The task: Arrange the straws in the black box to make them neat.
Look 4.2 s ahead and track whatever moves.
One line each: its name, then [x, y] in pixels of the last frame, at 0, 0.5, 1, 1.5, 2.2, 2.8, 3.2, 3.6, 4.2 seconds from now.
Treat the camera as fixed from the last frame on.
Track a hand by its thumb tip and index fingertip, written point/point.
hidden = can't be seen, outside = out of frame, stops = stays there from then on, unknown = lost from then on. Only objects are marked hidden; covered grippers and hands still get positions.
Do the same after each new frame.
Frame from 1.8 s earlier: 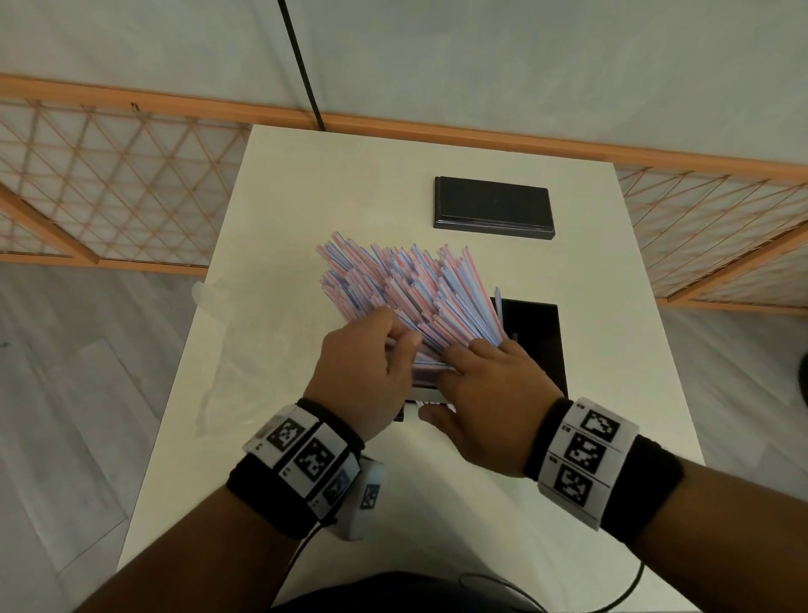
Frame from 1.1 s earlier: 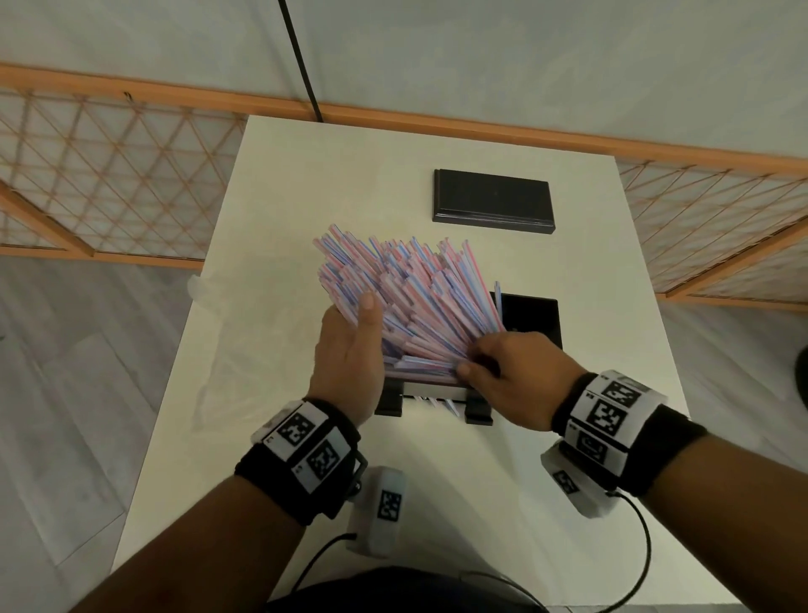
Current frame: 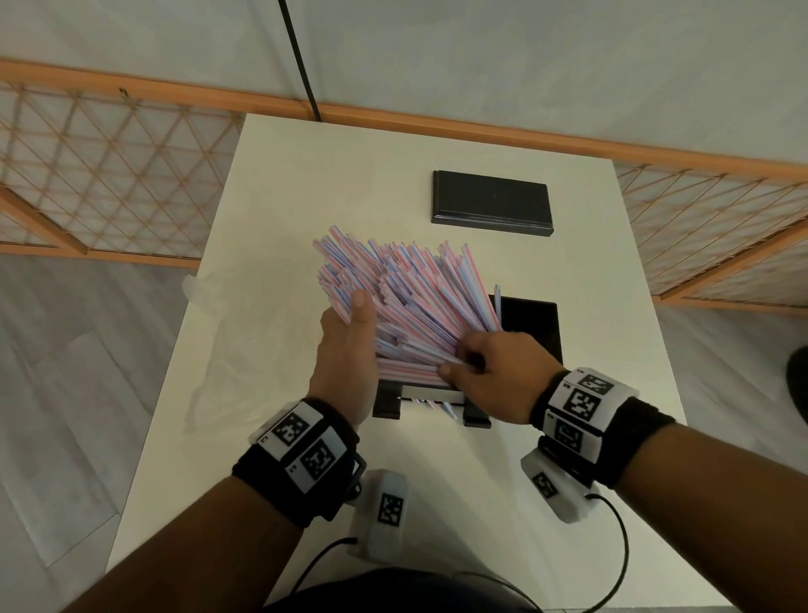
bunch of pink and blue striped straws: [412, 307] [412, 305] [412, 305] [412, 303] [411, 302] [416, 300] [419, 294] [419, 289] [409, 280]
left hand: [356, 284]/[355, 295] [378, 299]/[357, 302] [375, 297]/[367, 291] [414, 340]/[359, 311] [394, 331]/[360, 320] [408, 315]/[374, 331] [408, 315]/[378, 343] [407, 324]/[383, 346] [385, 314]/[390, 329]
right hand: [441, 364]/[472, 372] [429, 356]/[438, 354] [420, 378]/[441, 368] [418, 381]/[452, 370] [434, 381]/[456, 388] [459, 364]/[453, 375] [432, 371]/[435, 369] [412, 358]/[435, 372] [400, 319]/[405, 327]

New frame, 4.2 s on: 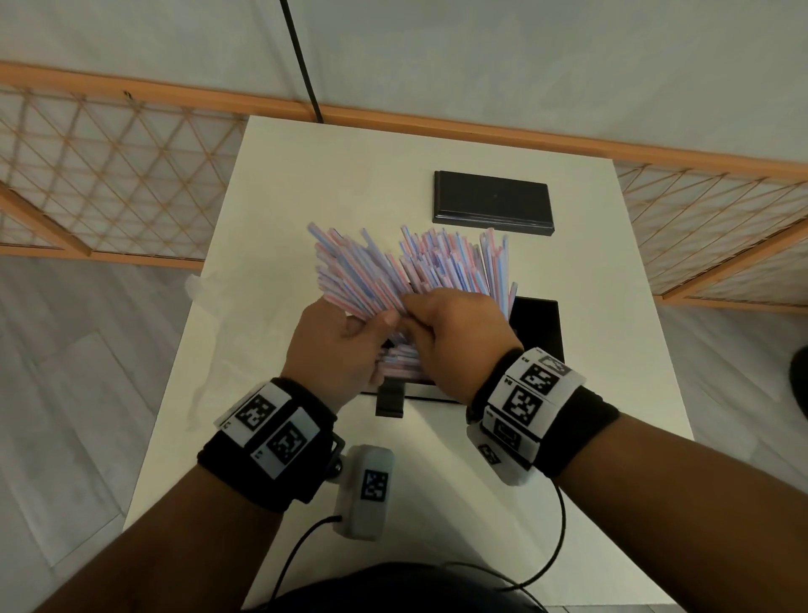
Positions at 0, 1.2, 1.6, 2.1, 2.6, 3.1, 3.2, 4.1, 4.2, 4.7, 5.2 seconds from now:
bunch of pink and blue striped straws: [412, 278] [414, 296] [412, 294] [414, 308] [413, 295] [410, 295] [412, 295] [412, 298] [413, 299] [414, 295] [412, 307]
left hand: [387, 312]/[392, 327] [397, 289]/[374, 343] [373, 285]/[375, 336] [359, 264]/[337, 327] [403, 279]/[390, 340] [385, 286]/[396, 327] [392, 288]/[403, 337] [379, 282]/[368, 312] [389, 281]/[377, 312] [380, 291]/[363, 331] [373, 285]/[333, 302]
right hand: [402, 317]/[408, 325] [424, 360]/[438, 351] [421, 348]/[425, 334] [456, 358]/[475, 361] [415, 343]/[432, 353] [412, 338]/[421, 339] [412, 342]/[422, 342] [412, 361]/[418, 348] [411, 356]/[419, 345] [408, 354]/[422, 347] [440, 358]/[450, 342]

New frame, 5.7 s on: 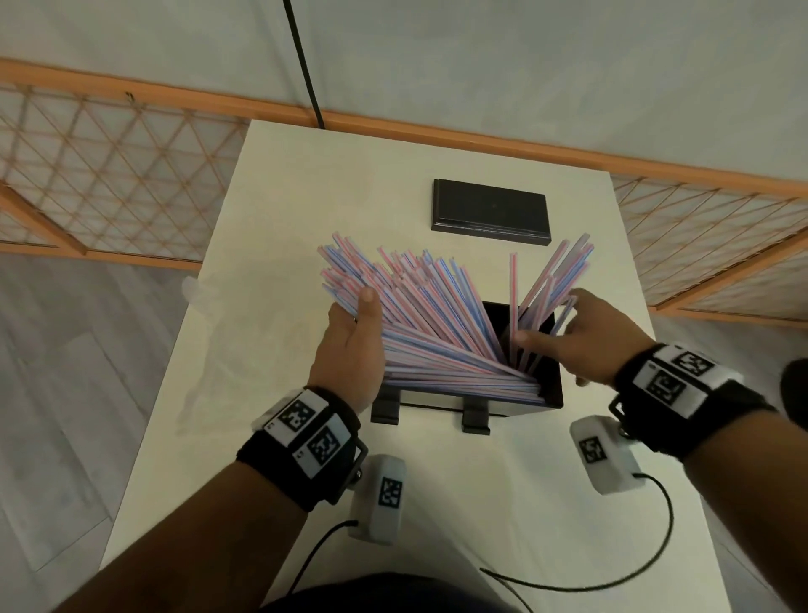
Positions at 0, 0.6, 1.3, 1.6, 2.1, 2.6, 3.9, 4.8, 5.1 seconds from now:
bunch of pink and blue striped straws: [425, 326] [411, 318] [405, 317] [399, 306] [407, 319] [400, 308] stops
left hand: [364, 282]/[367, 296] [344, 264]/[331, 285] [341, 261]/[340, 285] [366, 276]/[361, 316] [377, 275]/[361, 313] [378, 287]/[360, 319] [376, 290]/[357, 298] [381, 295]/[361, 289] [376, 287]/[370, 284]
right hand: [511, 332]/[546, 313] [474, 303]/[490, 317] [441, 392]/[458, 338] [421, 364]/[436, 337] [464, 372]/[476, 333] [441, 372]/[457, 348] [416, 376]/[431, 365] [401, 377]/[422, 369] [407, 374]/[415, 345]

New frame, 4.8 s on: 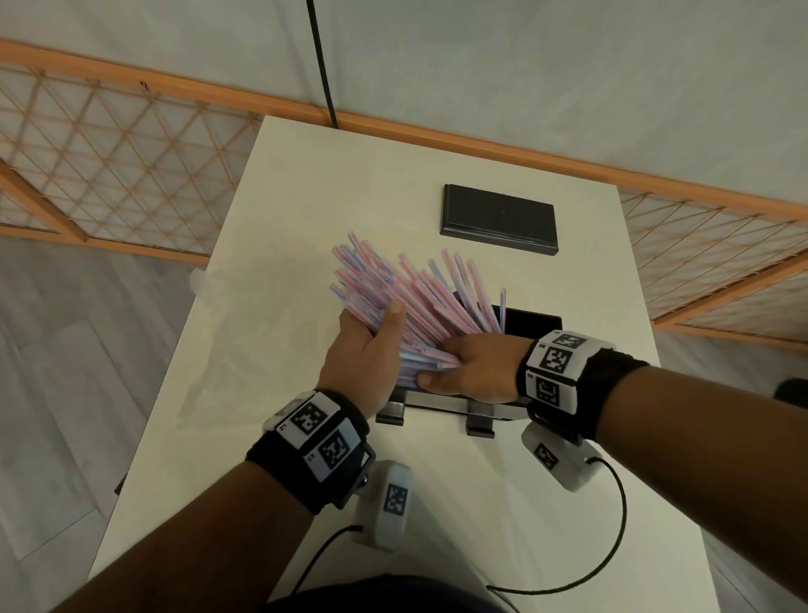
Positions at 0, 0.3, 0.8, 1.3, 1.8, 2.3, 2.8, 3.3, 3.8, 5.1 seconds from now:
bunch of pink and blue striped straws: [413, 308] [409, 310] [407, 313] [412, 315] [402, 317] [402, 316] [404, 317] [406, 317] [406, 316] [420, 330]
left hand: [395, 297]/[373, 290] [393, 289]/[383, 285] [388, 301]/[386, 315] [340, 273]/[321, 270] [339, 270]/[350, 294] [329, 271]/[328, 271] [339, 255]/[339, 266] [322, 259]/[355, 282] [325, 259]/[313, 258] [356, 274]/[372, 291]
right hand: [411, 380]/[431, 372] [417, 378]/[424, 349] [421, 379]/[429, 345] [410, 383]/[431, 373] [394, 386]/[411, 354] [397, 385]/[407, 361] [397, 389]/[421, 372] [398, 393]/[405, 365] [393, 371]/[426, 363] [472, 328]/[476, 309]

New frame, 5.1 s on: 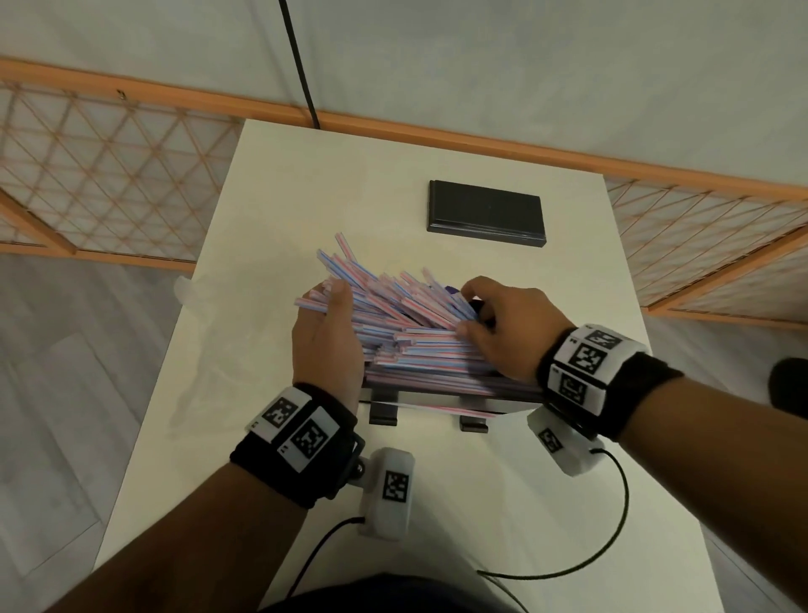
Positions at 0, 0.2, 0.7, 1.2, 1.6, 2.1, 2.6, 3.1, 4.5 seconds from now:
bunch of pink and blue striped straws: [407, 329] [405, 330] [404, 328] [398, 328] [396, 328] [395, 328] [403, 333] [402, 334] [390, 332]
left hand: [338, 275]/[355, 292] [338, 279]/[355, 291] [335, 274]/[358, 292] [343, 264]/[358, 271] [360, 267]/[366, 283] [325, 250]/[329, 254] [324, 246]/[302, 253] [355, 266]/[336, 273] [356, 267]/[353, 262]
right hand: [459, 324]/[462, 304] [458, 298]/[461, 302] [425, 319]/[437, 300] [433, 373]/[439, 322] [406, 365]/[425, 318] [394, 355]/[413, 316] [444, 362]/[457, 301] [411, 386]/[433, 331] [378, 371]/[389, 323]

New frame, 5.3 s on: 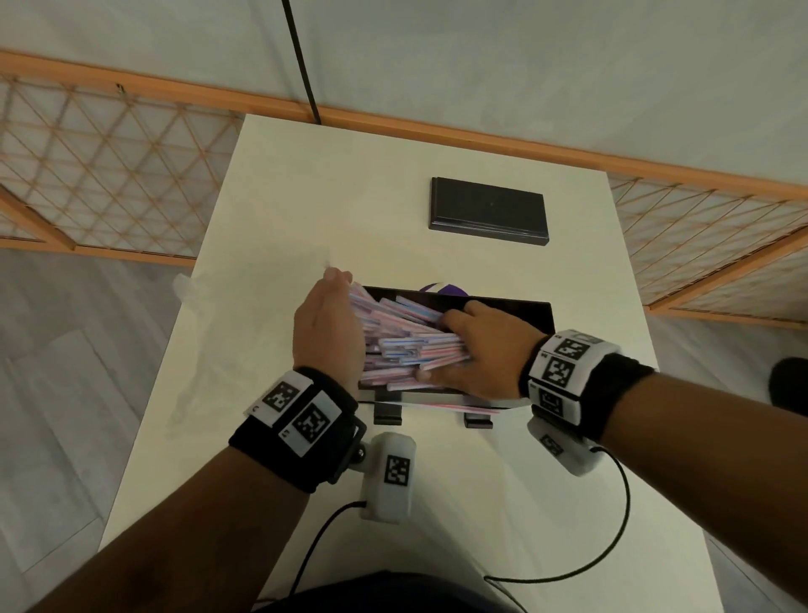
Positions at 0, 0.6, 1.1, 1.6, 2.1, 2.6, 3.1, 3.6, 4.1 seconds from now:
bunch of pink and blue striped straws: [404, 343] [398, 340] [403, 341] [408, 342] [429, 343] [431, 343] [447, 348] stops
single pink striped straw: hidden hidden hidden [439, 521] [439, 521] [439, 521] [439, 521] [426, 507] [416, 497]
left hand: [330, 261]/[356, 269] [368, 265]/[357, 268] [354, 275]/[360, 280] [347, 259]/[338, 271] [371, 276]/[373, 296] [386, 282]/[356, 301] [418, 304]/[359, 304] [401, 305]/[345, 307] [396, 300]/[349, 297]
right hand: [417, 373]/[433, 332] [389, 384]/[412, 332] [390, 393]/[401, 354] [425, 356]/[446, 306] [442, 410]/[462, 361] [443, 406]/[460, 353] [424, 477]/[431, 455] [418, 509]/[422, 510] [425, 499]/[421, 480]

